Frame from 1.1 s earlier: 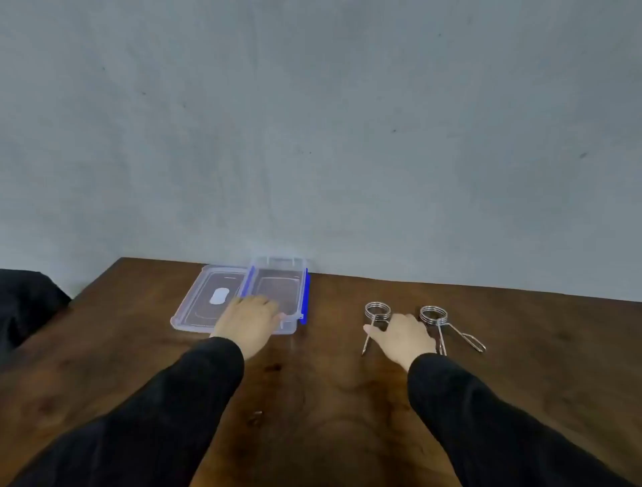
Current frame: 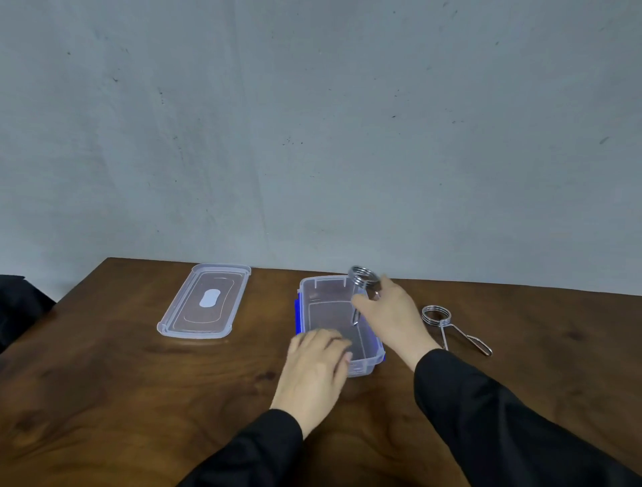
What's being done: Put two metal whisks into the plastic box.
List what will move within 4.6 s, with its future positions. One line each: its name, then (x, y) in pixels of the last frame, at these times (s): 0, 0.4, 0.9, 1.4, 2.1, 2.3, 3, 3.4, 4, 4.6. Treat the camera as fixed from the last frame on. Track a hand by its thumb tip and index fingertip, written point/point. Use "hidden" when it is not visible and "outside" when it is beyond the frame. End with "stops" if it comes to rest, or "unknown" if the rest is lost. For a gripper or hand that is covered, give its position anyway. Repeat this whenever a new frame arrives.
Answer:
coiled metal whisk: (362, 291) (326, 314) (329, 317) (336, 323) stops
coiled metal whisk: (448, 329) (448, 329) (448, 329) (448, 329) (450, 333) (455, 339) (387, 277) (345, 277) (338, 297) (346, 299)
left hand: (346, 352)/(350, 341) (308, 337)/(299, 315) (305, 331)/(301, 311) (315, 335)/(302, 308) (329, 341)/(313, 312) (330, 344)/(313, 311) (301, 302)/(302, 291) (340, 281)/(356, 281) (333, 284)/(331, 301) (317, 259)/(316, 268)
right hand: (356, 297)/(366, 296) (318, 319)/(337, 296) (313, 324)/(337, 306) (410, 290)/(413, 290) (439, 350)/(475, 331) (443, 350)/(473, 339) (383, 288)/(389, 276) (342, 292)/(353, 281) (342, 300)/(350, 267) (341, 318)/(366, 324)

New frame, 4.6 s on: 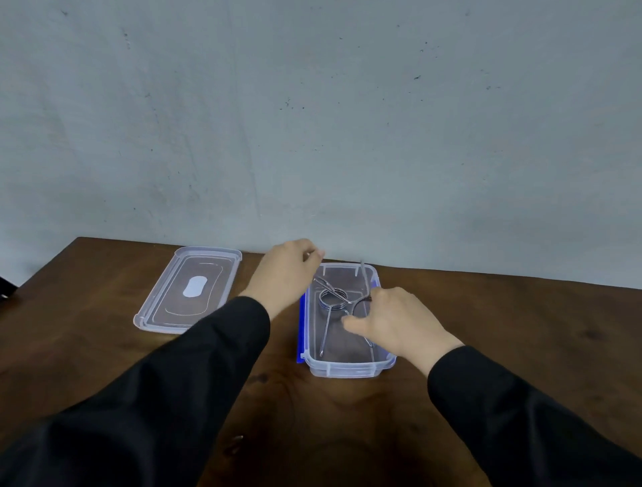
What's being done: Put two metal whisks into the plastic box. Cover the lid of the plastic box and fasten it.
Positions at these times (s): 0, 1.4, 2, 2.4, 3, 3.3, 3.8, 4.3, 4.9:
clear plastic box with blue latches: (344, 320) (345, 315) (345, 335) (345, 342) (348, 345) (346, 343) (345, 342) (348, 324) (355, 306)
clear plastic lid with label: (191, 289) (191, 290) (235, 287) (341, 237) (348, 317) (347, 329) (346, 330) (349, 311) (356, 293)
coiled metal whisk: (353, 297) (339, 343) (339, 343) (339, 343) hidden hidden hidden hidden hidden
left hand: (319, 249)/(317, 258) (228, 320)/(215, 310) (252, 314)/(248, 320) (290, 254)/(297, 259) (320, 320)/(323, 302) (316, 331)/(321, 322) (318, 336)/(290, 317) (320, 310)/(312, 297) (334, 292)/(331, 275)
right hand: (345, 317)/(373, 323) (299, 356)/(314, 359) (299, 376)/(311, 384) (374, 286)/(393, 266) (385, 324)/(376, 308) (377, 340)/(376, 319) (381, 341)/(374, 336) (379, 323)/(382, 311) (384, 299)/(388, 286)

